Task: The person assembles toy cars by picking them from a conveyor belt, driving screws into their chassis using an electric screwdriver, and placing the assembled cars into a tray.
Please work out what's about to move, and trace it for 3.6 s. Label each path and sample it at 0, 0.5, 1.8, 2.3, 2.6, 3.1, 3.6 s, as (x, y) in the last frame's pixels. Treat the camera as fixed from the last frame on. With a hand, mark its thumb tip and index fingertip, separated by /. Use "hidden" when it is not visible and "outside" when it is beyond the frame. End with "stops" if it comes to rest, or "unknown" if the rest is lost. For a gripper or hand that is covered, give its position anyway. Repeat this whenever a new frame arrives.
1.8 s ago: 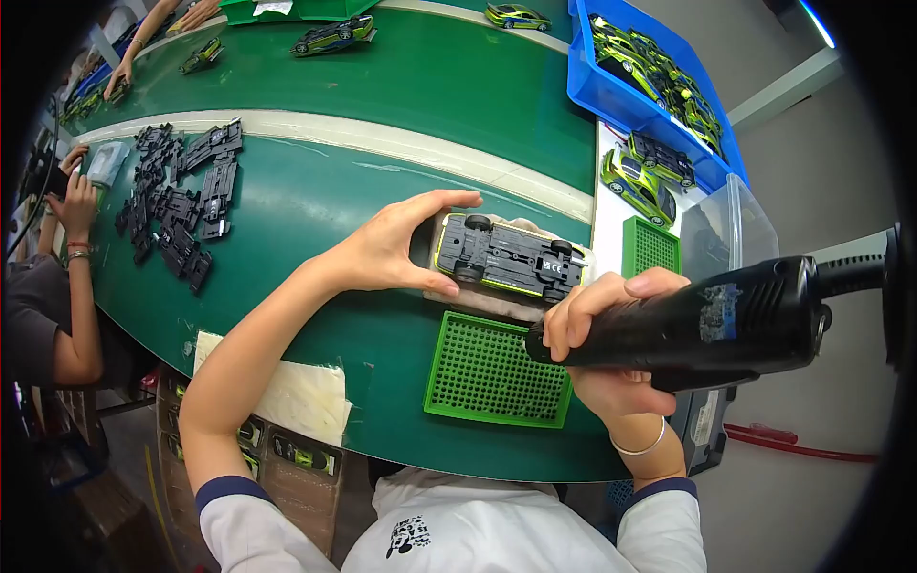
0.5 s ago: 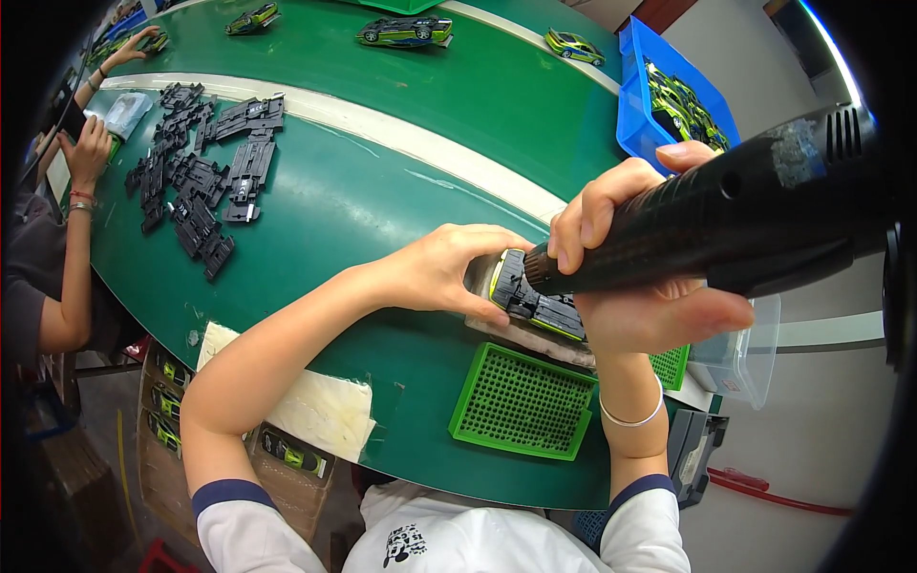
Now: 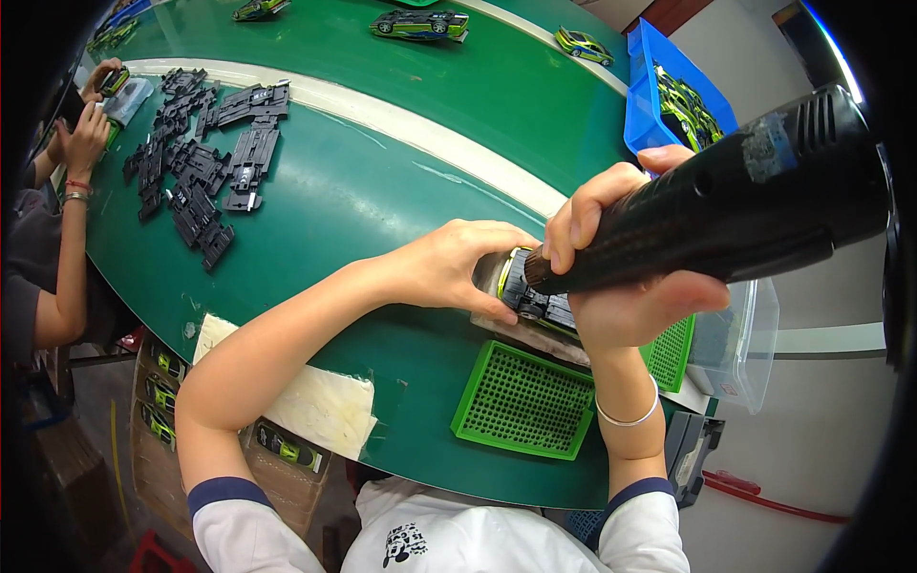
black electric screwdriver: (709, 208) (687, 225) (735, 402) (689, 370) (746, 398) (794, 340) (776, 303)
lime green toy car: (543, 295) (543, 296) (561, 295) (554, 291) (563, 296) (565, 305) (566, 305)
left hand: (508, 324)/(533, 247) (515, 320)/(540, 246) (508, 315)/(551, 238) (508, 317)/(544, 242) (520, 322)/(570, 249) (550, 337)/(591, 314) (548, 334)/(592, 312)
right hand: (734, 313)/(622, 142) (761, 347)/(671, 140) (754, 520)/(783, 339) (696, 475)/(659, 307) (738, 514)/(760, 343) (778, 419)/(749, 275) (760, 383)/(713, 261)

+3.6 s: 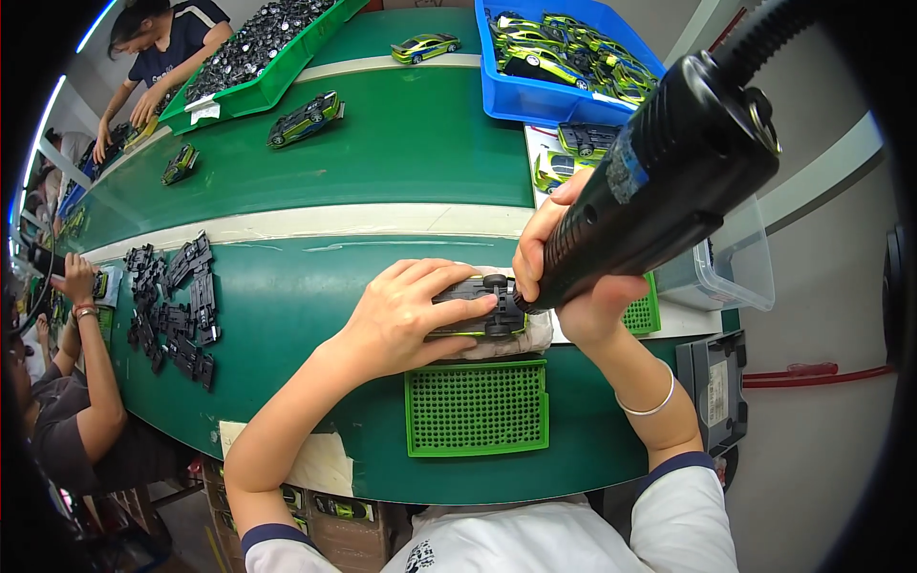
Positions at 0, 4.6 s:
lime green toy car: (466, 307) (351, 536)
left hand: (466, 339)/(491, 302) (249, 487)/(245, 489)

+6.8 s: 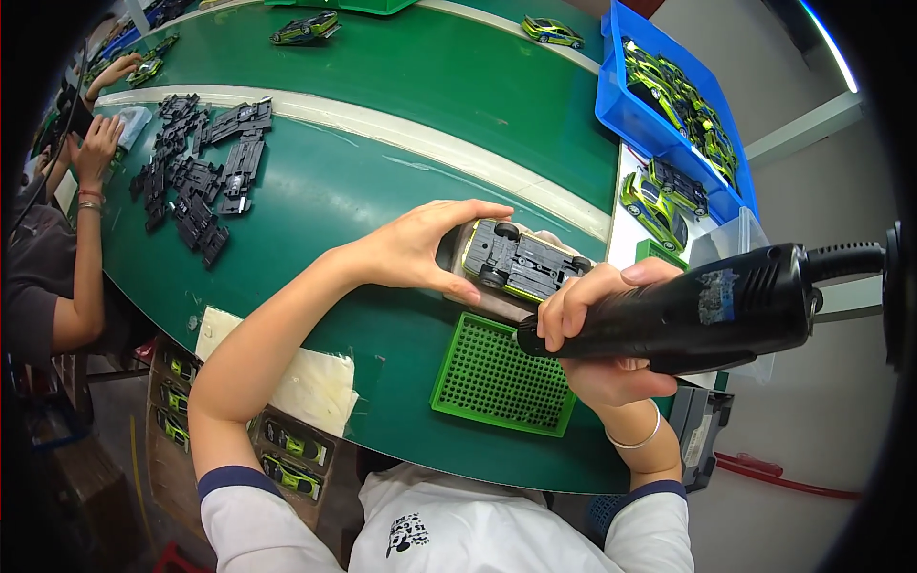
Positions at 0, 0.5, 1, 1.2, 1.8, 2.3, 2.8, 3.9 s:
black electric screwdriver: (681, 315) (735, 272) (623, 114) (620, 117) (692, 267) (659, 310) (764, 362) (749, 234)
lime green toy car: (524, 265) (527, 268) (520, 268) (518, 268) (518, 265) (531, 268) (545, 272) (551, 279)
right hand: (678, 420)/(632, 262) (781, 436)/(739, 172) (641, 205)/(542, 100) (647, 203)/(541, 103) (756, 422)/(701, 167) (664, 414)/(598, 262) (750, 490)/(750, 287) (728, 298)/(668, 228)

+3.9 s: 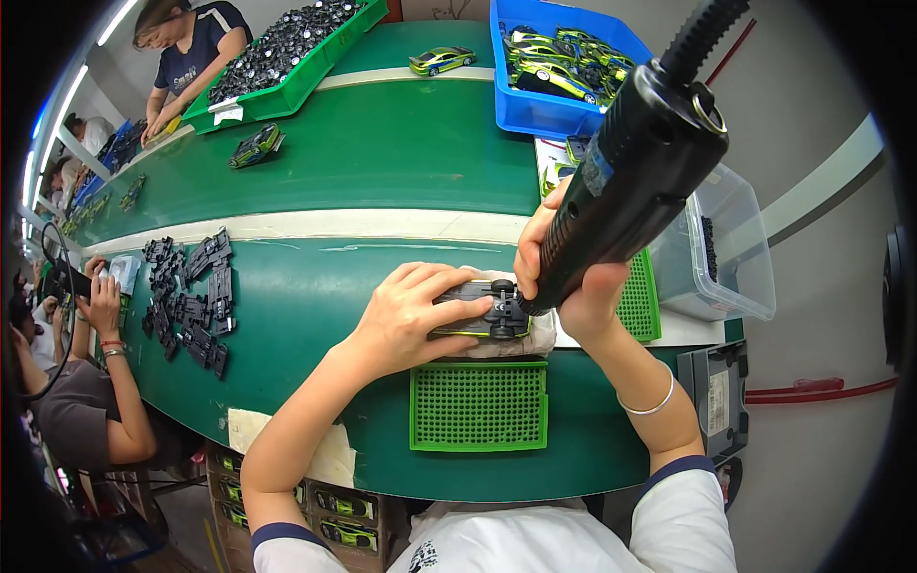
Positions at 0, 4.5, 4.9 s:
black electric screwdriver: (626, 186) (815, 285) (822, 297)
lime green toy car: (256, 146) (256, 146) (317, 142)
left hand: (467, 336)/(486, 305) (257, 201)/(245, 175) (309, 170)/(304, 143)

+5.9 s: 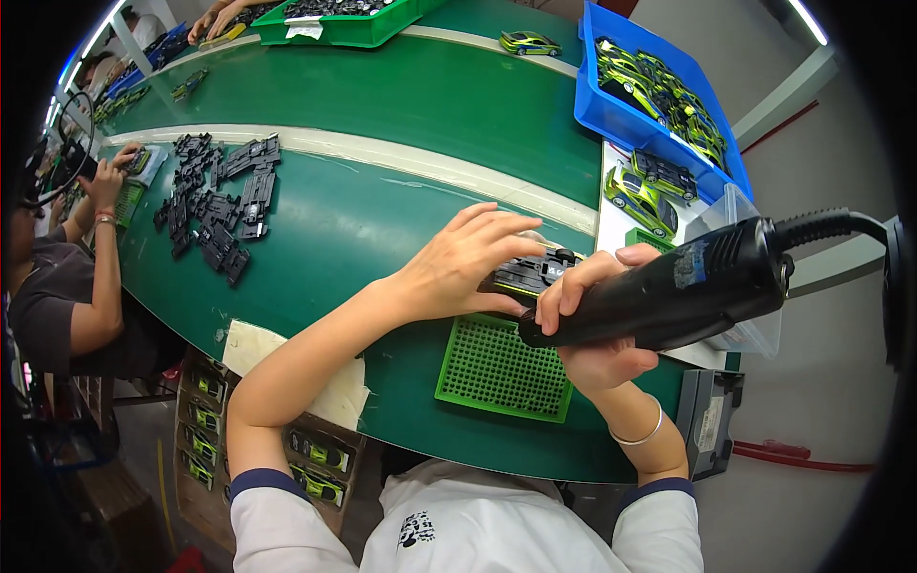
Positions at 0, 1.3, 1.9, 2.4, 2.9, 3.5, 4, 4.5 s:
black electric screwdriver: (663, 291) (688, 210) (545, 113) (547, 139) (635, 308) (620, 291) (717, 319) (744, 250)
lime green toy car: (527, 274) (510, 268) (501, 267) (507, 270) (518, 263) (515, 262) (523, 267) (530, 272)
left hand: (513, 305)/(538, 246) (472, 297)/(494, 222) (474, 297)/(491, 233) (475, 299)/(493, 227) (479, 273)/(497, 227) (479, 274)/(495, 225) (485, 297)/(512, 234) (507, 303)/(537, 271)
right hand: (660, 377)/(612, 242) (666, 345)/(586, 129) (532, 206)/(487, 130) (555, 232)/(495, 117) (669, 428)/(616, 255) (625, 389)/(568, 249) (729, 445)/(698, 244) (745, 336)/(692, 201)

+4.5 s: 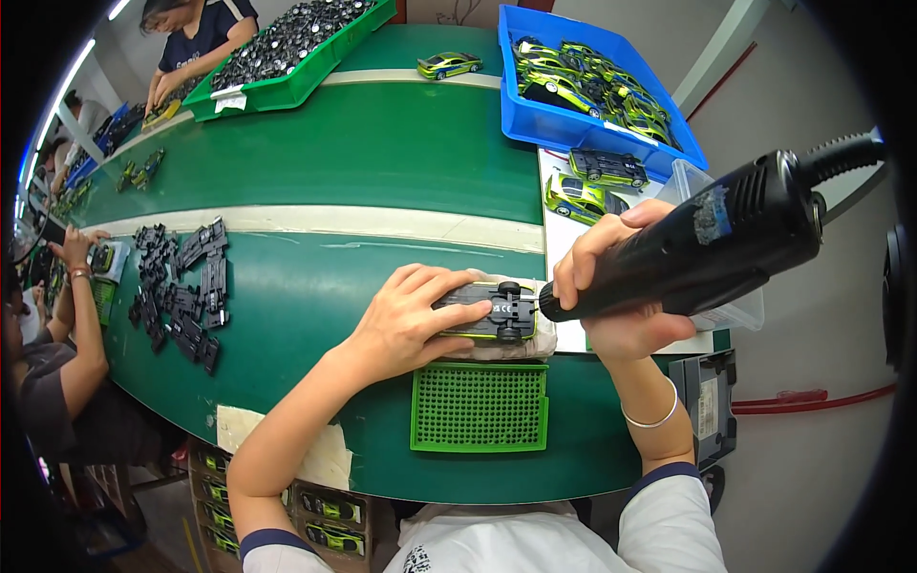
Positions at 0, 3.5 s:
black electric screwdriver: (692, 251) (772, 251)
lime green toy car: (148, 169) (255, 167)
left hand: (466, 343)/(487, 307) (232, 197)/(252, 144)
right hand: (705, 352)/(626, 205) (856, 316)/(839, 278)

